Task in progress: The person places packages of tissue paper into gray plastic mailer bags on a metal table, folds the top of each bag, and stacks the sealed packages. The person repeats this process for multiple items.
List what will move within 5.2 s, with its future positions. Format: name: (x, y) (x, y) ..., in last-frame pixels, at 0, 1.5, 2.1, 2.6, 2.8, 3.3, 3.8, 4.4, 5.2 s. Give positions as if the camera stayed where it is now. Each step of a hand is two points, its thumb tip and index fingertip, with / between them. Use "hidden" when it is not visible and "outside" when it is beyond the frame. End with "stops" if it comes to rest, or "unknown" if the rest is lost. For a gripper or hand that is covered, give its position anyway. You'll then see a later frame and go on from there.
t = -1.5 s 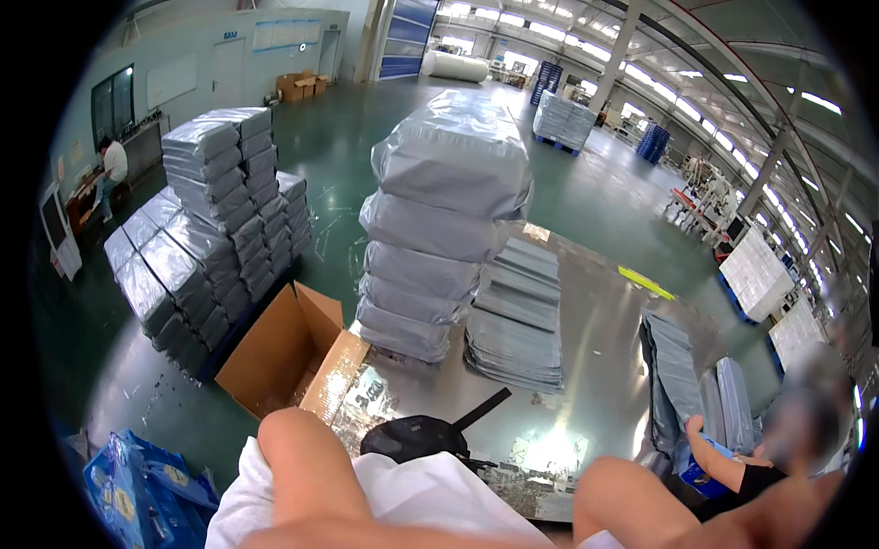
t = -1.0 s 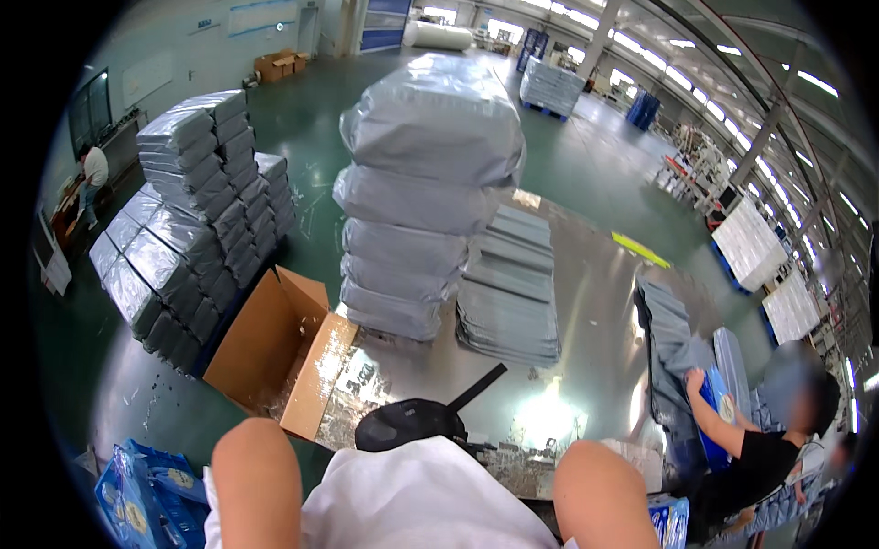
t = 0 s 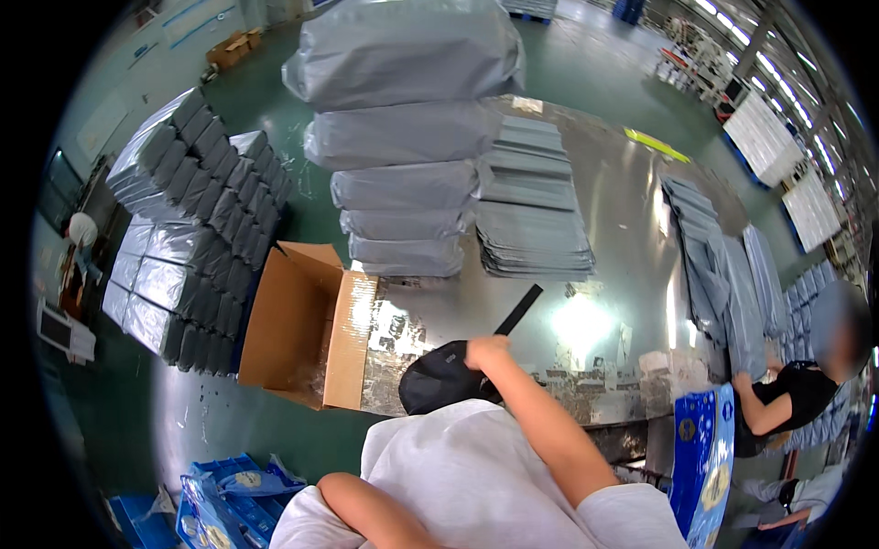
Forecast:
black waist bag: (442, 380) (452, 382) (367, 383) (367, 417) (388, 420) (531, 386) (545, 342) (484, 318) (609, 330)
left hand: outside (485, 348)/(474, 328) (388, 331)/(383, 357) (386, 394)/(378, 407) (400, 390)/(387, 406) (575, 319)/(549, 334) (575, 256)/(568, 280) (472, 195)/(473, 226) (596, 215)/(595, 244)
right hand: (468, 361)/(476, 352) (530, 494)/(531, 495) (529, 540)/(533, 533) (673, 448)/(650, 444) (721, 419)/(691, 414) unknown

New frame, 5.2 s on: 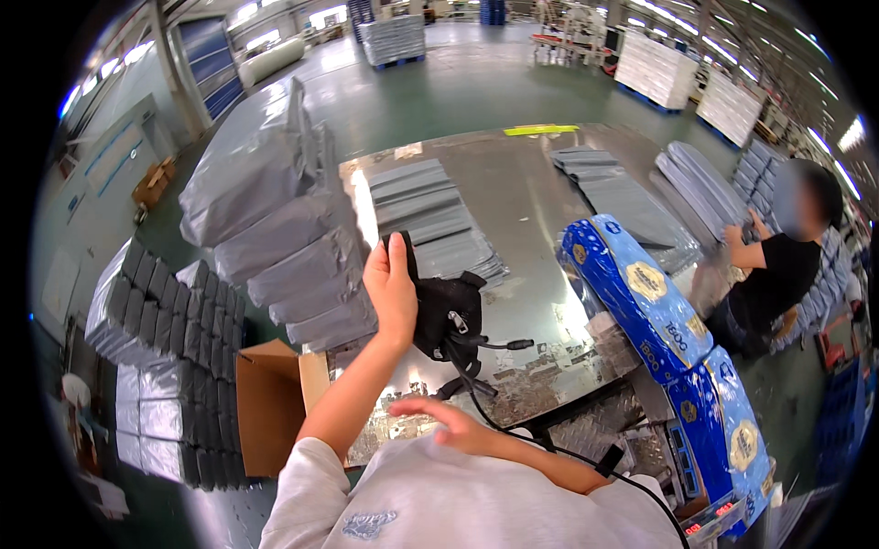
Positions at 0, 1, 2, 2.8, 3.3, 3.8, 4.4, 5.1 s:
black waist bag: (445, 316) (531, 370) (567, 461) hidden hidden hidden hidden hidden
left hand: (394, 236)/(408, 256) (461, 368)/(473, 363) (346, 476)/(343, 478) (339, 470)/(341, 477) (329, 465)/(335, 473) (304, 469)/(312, 476) (330, 445)/(326, 455) (370, 421)/(384, 426)
right hand: (438, 441)/(399, 406) (596, 314)/(575, 316) (599, 426)/(604, 446) outside outside outside (513, 488)/(516, 488) (548, 443)/(535, 450)

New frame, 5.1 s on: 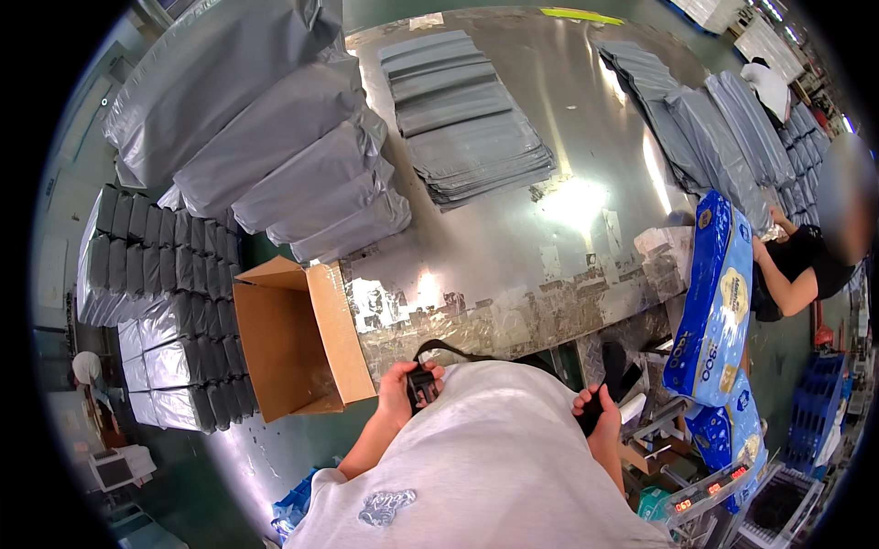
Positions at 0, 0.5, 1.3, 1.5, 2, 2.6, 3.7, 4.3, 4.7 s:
blue tissue paper package: (714, 295) (714, 295) (714, 295) (714, 295) (714, 295) (714, 295) (714, 295) (707, 265) (697, 263)
left hand: (411, 360)/(427, 364) (429, 343)/(430, 343) (452, 335)/(454, 331) (446, 330)/(444, 325) (436, 338)/(434, 333) (451, 348)/(451, 337) (475, 429)/(473, 401) (435, 383)/(446, 373) (602, 264)/(599, 266)
right hand: (608, 383)/(596, 391) (650, 349)/(637, 366) (645, 310)/(624, 306) (607, 299)/(593, 297) (480, 373)/(491, 363) (473, 391)/(478, 369) (637, 277)/(634, 270) (696, 320)/(705, 322) (697, 317)/(687, 305)

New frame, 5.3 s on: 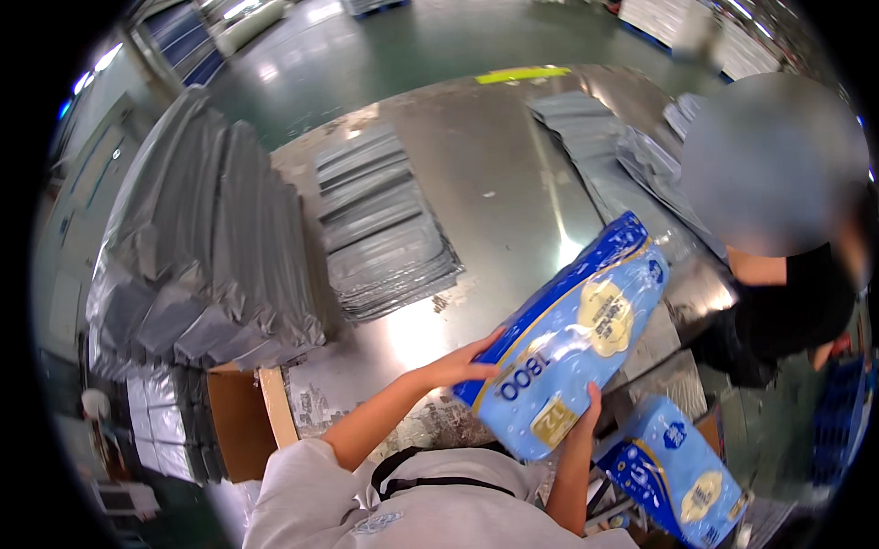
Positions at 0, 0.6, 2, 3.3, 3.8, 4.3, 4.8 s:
blue tissue paper package: (574, 336) (424, 342) (508, 286) (415, 353) (415, 353) (446, 455) hidden
gray plastic mailer bag: (386, 236) (386, 236) (377, 229) (366, 214) (370, 219) (412, 320) (397, 289)
left hand: (501, 374)/(502, 332) (409, 446)/(406, 433) (388, 282)/(388, 274) (344, 267)/(343, 264) (345, 283)/(345, 286) (401, 465)/(398, 463) (379, 441)/(375, 448)
right hand: (591, 386)/(578, 373) (462, 391)/(467, 363) (557, 333)/(547, 332) (420, 233)/(419, 231) (428, 248)/(433, 247) (496, 447)/(500, 439) (482, 404)/(496, 409)

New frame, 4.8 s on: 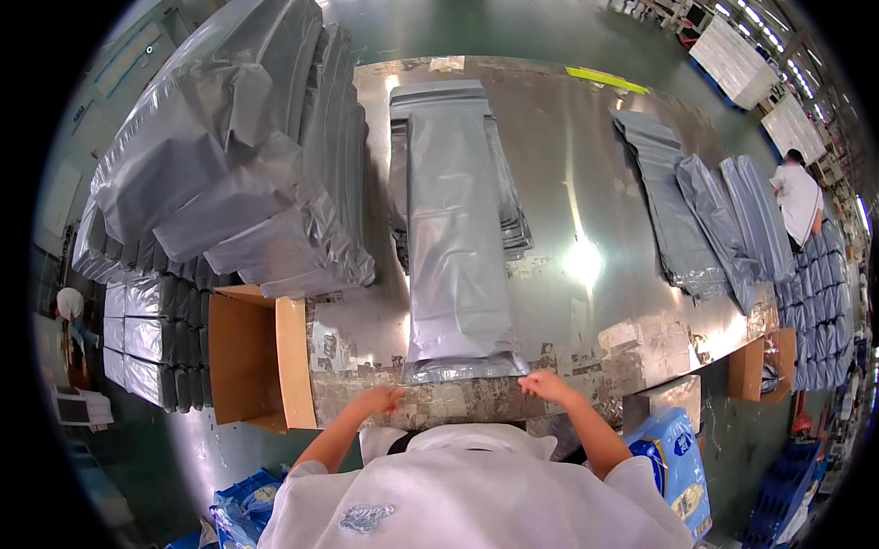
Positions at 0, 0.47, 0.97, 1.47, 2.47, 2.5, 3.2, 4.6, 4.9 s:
gray plastic mailer bag: (457, 247) (458, 250) (442, 247) (457, 242) (455, 209) (455, 206) (170, 63) (134, 107) (134, 107)
blue tissue paper package: (676, 469) (676, 469) (676, 469) (676, 469) (676, 469) (676, 469) (676, 469) (676, 469) (693, 435)
left hand: (402, 401)/(394, 408) (502, 369)/(503, 359) (291, 371)/(289, 376) (409, 357)/(432, 348) (414, 271)/(415, 263) (413, 266)/(413, 256) (56, 273)/(69, 210) (470, 392)/(478, 382) outside
right hand: (519, 381)/(529, 388) (509, 369)/(504, 374) (518, 371)/(511, 372) (520, 348)/(495, 347) (509, 266)/(497, 267) (510, 264)/(498, 265) outside/(204, 1) (562, 419)/(583, 416) (678, 369)/(704, 361)

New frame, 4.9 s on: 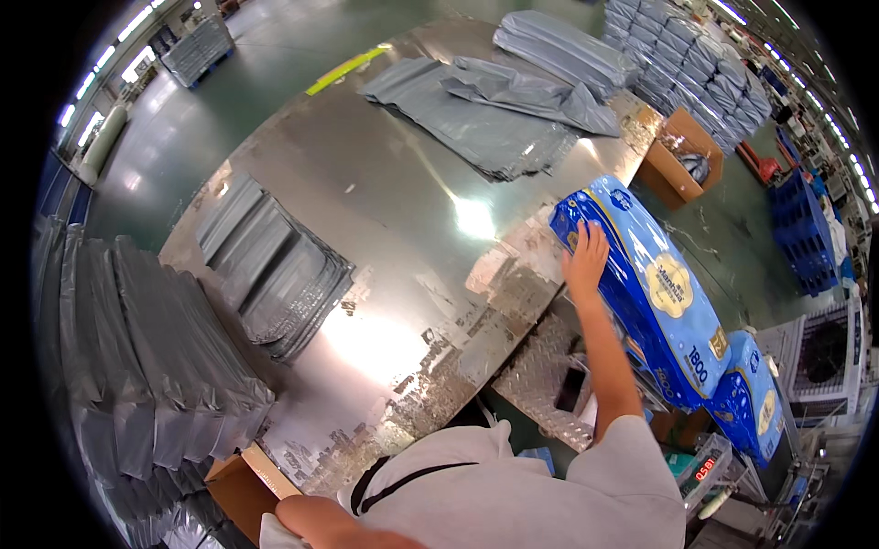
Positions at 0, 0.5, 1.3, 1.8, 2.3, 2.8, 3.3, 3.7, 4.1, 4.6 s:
blue tissue paper package: (648, 288) (627, 272) (431, 265) (425, 279) (411, 288) (411, 286) (332, 342) (352, 393) stops
gray plastic mailer bag: (275, 268) (275, 268) (254, 262) (268, 265) (273, 280) (271, 278) (242, 255) (264, 272) (258, 269) (266, 266)
left hand: outside outside (255, 294)/(248, 288) (270, 289)/(263, 286) (291, 326)/(282, 309) (312, 339)/(301, 319) (268, 335)/(254, 331) (280, 338)/(268, 322) (263, 333)/(257, 328) (279, 350)/(281, 353)
right hand: (565, 252)/(582, 224) (514, 197)/(515, 197) (396, 178)/(409, 182) (440, 228)/(434, 244) (407, 223)/(405, 245) (409, 259)/(412, 239) (331, 307)/(333, 308) (330, 290)/(330, 282) (309, 267)/(309, 264) (342, 288)/(345, 287)

